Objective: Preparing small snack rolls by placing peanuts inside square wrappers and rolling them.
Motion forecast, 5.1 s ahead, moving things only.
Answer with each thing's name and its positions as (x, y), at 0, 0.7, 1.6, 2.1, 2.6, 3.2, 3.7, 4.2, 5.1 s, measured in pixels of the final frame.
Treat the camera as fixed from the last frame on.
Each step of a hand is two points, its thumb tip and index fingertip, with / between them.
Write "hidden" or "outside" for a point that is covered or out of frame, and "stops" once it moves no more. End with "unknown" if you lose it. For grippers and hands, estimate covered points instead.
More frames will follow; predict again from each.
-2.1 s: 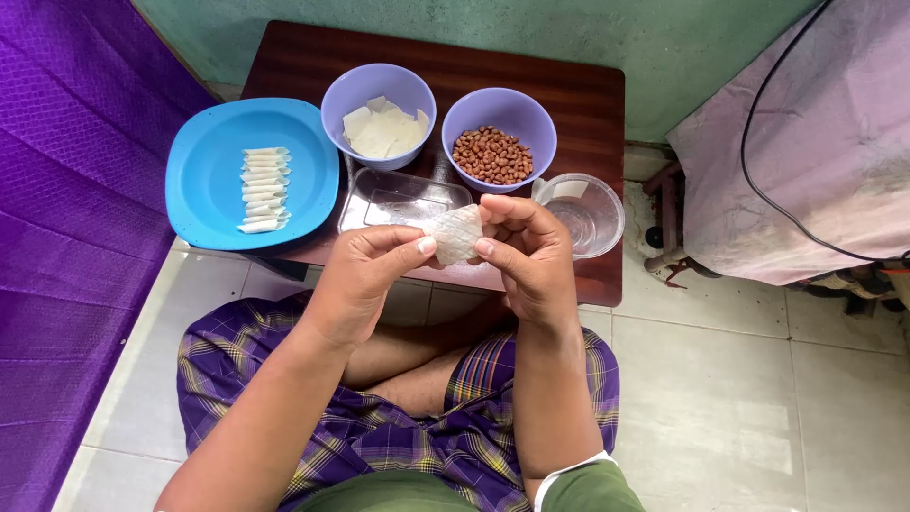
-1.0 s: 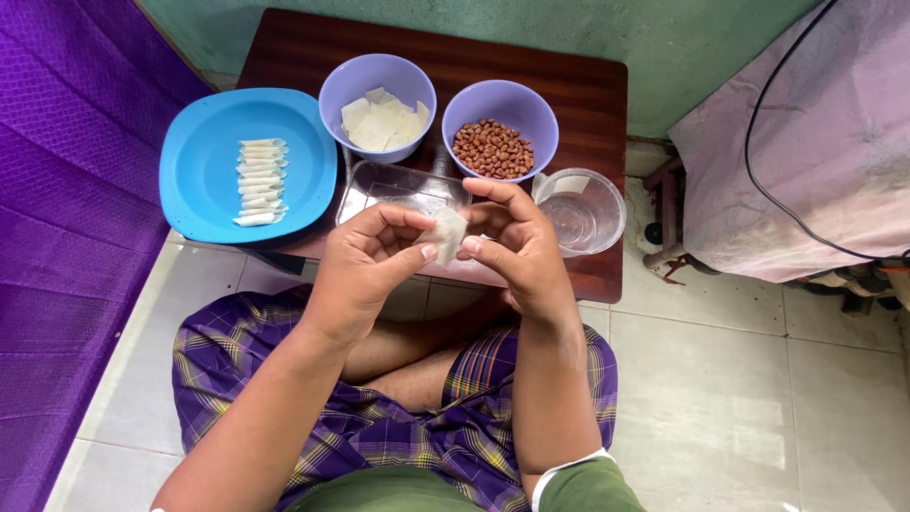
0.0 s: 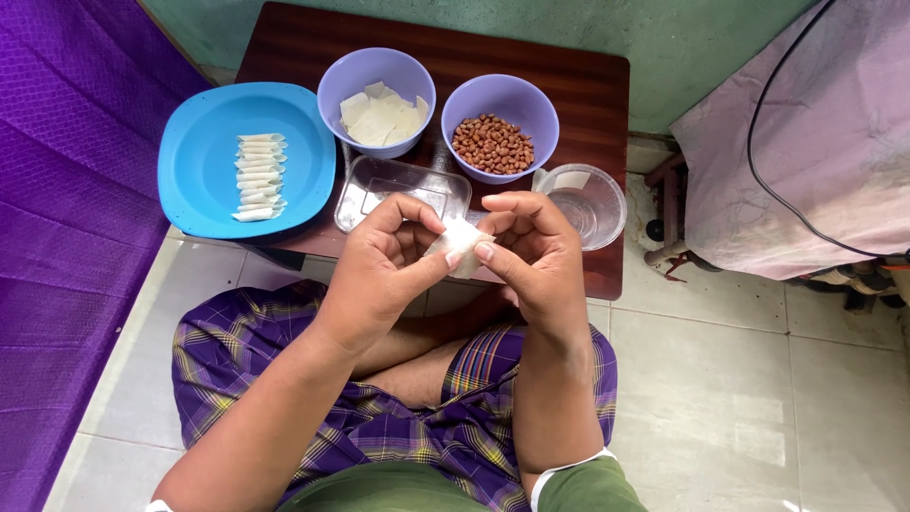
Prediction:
thin white square wrapper: (461, 245) (469, 254) (472, 253) (468, 250) (469, 252) (466, 254) (471, 251) (469, 253) (448, 222)
left hand: (459, 255)/(440, 229) (472, 272)/(448, 243) (466, 264)/(450, 245) (462, 261)/(442, 240) (468, 261)/(462, 231) (472, 273)/(458, 233) (470, 266)/(462, 238) (472, 266)/(464, 250) (442, 233)/(443, 212)
right hand: (477, 248)/(491, 202) (489, 260)/(508, 215) (493, 254)/(511, 220) (488, 252)/(504, 221) (487, 251)/(503, 220) (487, 252)/(502, 221) (476, 263)/(486, 257) (472, 261)/(476, 248) (455, 229)/(455, 214)

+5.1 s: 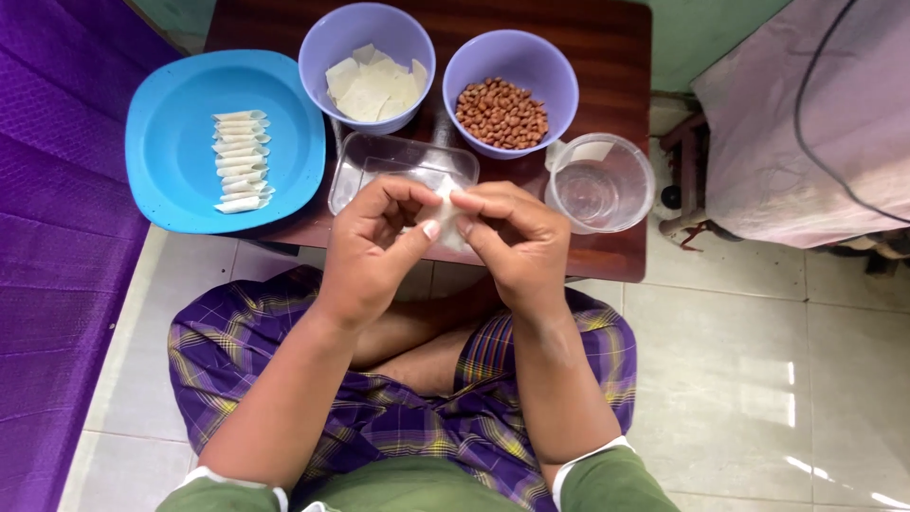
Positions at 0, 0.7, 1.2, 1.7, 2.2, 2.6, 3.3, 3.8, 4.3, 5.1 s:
thin white square wrapper: (446, 212) (432, 184) (428, 190) (427, 190) (426, 191) (424, 193) (424, 192) (423, 191) (427, 189) (431, 186)
left hand: (440, 226)/(440, 201) (423, 198)/(419, 188) (422, 200)/(412, 191) (420, 200)/(411, 191) (420, 203)/(410, 193) (420, 202)/(410, 192) (420, 205)/(410, 193) (421, 207)/(410, 193) (422, 203)/(412, 191) (424, 198)/(414, 186)
right hand: (455, 220)/(455, 203) (436, 199)/(440, 182) (436, 204)/(436, 189) (434, 206)/(434, 192) (432, 207)/(432, 193) (430, 208)/(430, 194) (429, 208)/(429, 193) (430, 207)/(431, 193) (434, 203)/(437, 188) (438, 196)/(444, 179)

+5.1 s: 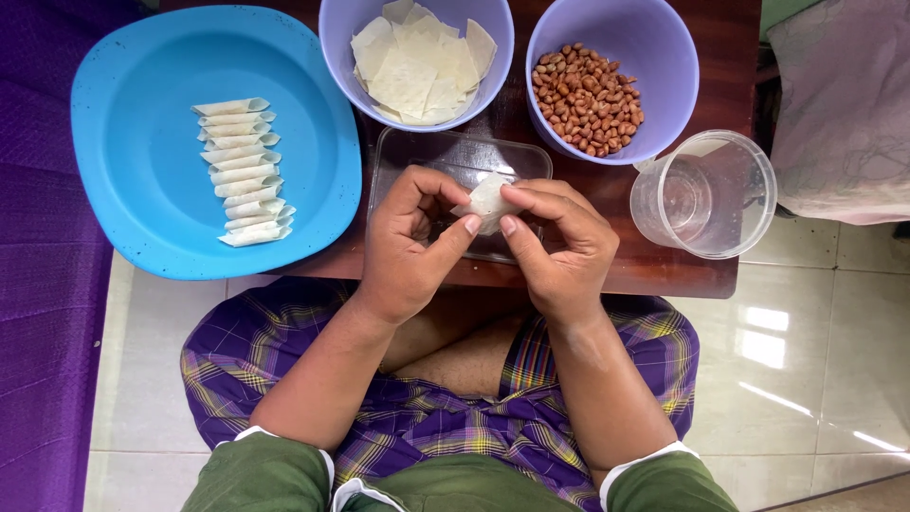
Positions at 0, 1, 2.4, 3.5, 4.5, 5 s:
thin white square wrapper: (488, 203) (493, 200) (499, 216) (500, 217) (499, 207) (497, 205)
left hand: (477, 220)/(464, 204) (472, 217)/(456, 197) (482, 225)/(475, 207) (496, 229)/(489, 202) (497, 218)/(483, 200) (498, 219)/(484, 201)
right hand: (497, 218)/(504, 194) (510, 214)/(517, 185) (519, 207)/(543, 178) (515, 207)/(533, 190) (508, 209)/(523, 196) (505, 209)/(524, 197)

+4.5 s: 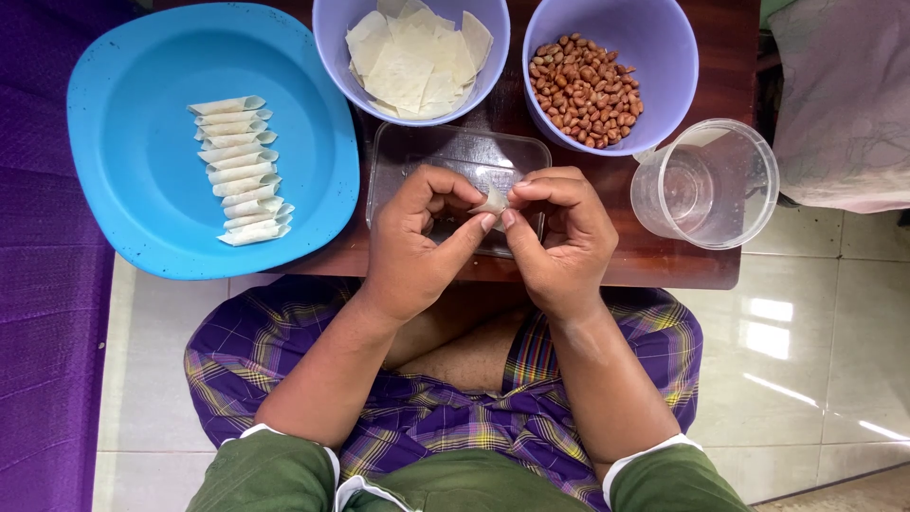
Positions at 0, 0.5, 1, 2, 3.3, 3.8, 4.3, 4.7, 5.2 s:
thin white square wrapper: (493, 205) (492, 203) (492, 201) (491, 205) (491, 208) (486, 208) (498, 216) (497, 220) (508, 220)
left hand: (492, 215)/(477, 198) (493, 216)/(478, 199) (493, 218)/(478, 201) (491, 219)/(474, 204) (487, 216)/(474, 201) (487, 209)/(474, 188) (491, 224)/(482, 197) (490, 224)/(493, 199) (489, 214)/(502, 196)
right hand: (503, 206)/(518, 193) (500, 207)/(519, 194) (500, 206)/(517, 191) (501, 207)/(518, 194) (506, 204)/(519, 191) (540, 187)/(534, 192) (528, 220)/(545, 154) (513, 227)/(516, 199) (514, 239)/(520, 221)

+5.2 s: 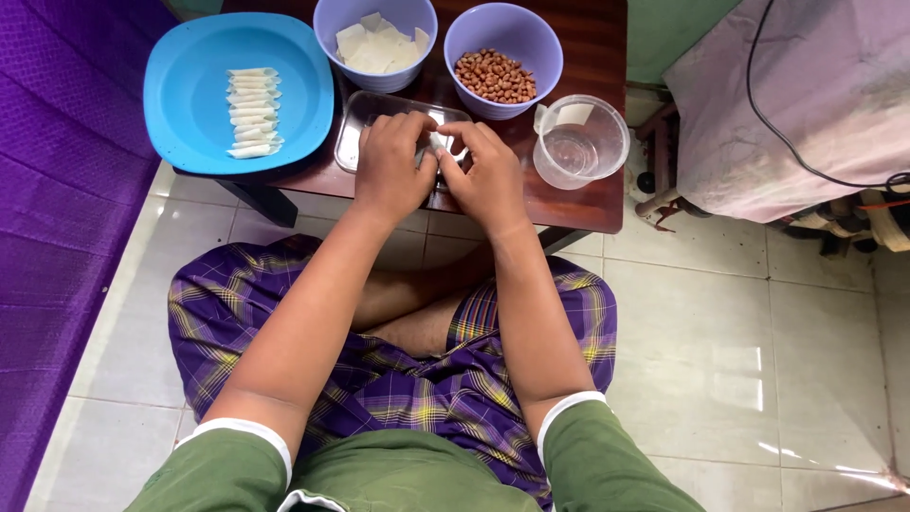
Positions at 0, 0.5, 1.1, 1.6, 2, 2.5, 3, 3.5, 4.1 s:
reddish-brown peanut: hidden hidden hidden hidden (457, 122) (451, 158) (457, 159) (451, 137) (455, 137)
left hand: (429, 155)/(434, 133) (447, 101)/(450, 77) (475, 79)/(493, 56) (481, 59)/(493, 55) (465, 132)/(455, 133) (448, 169)/(446, 160) (420, 175)/(431, 156) (433, 140)/(426, 118) (426, 139)/(422, 121)
right hand: (440, 155)/(439, 131) (527, 66)/(535, 15) (517, 84)/(501, 33) (516, 70)/(501, 9) (477, 111)/(466, 103) (465, 152)/(461, 159) (457, 162)/(453, 161) (447, 137)/(446, 127) (452, 135)/(448, 127)

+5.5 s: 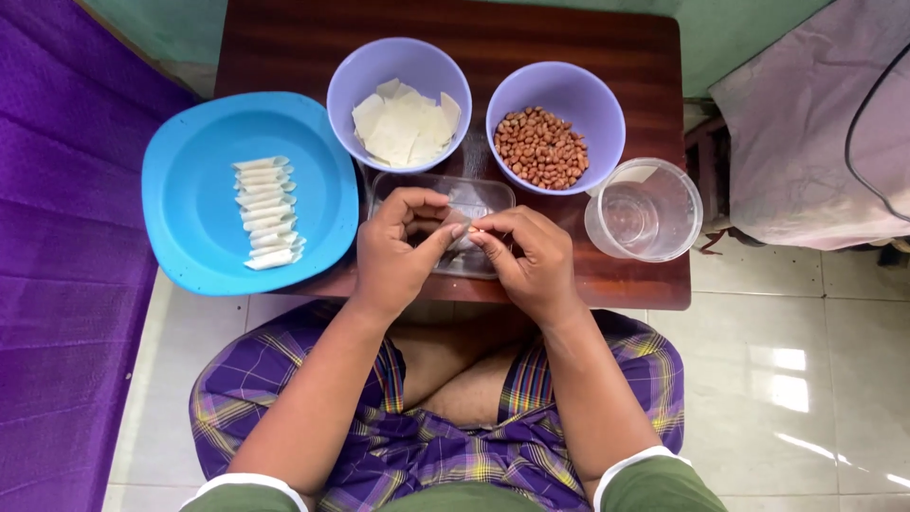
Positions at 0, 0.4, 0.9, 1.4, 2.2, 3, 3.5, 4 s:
left hand: (460, 227)/(444, 199) (462, 229)/(449, 199) (465, 233)/(456, 197) (465, 236)/(460, 201) (460, 236)/(465, 208) stops

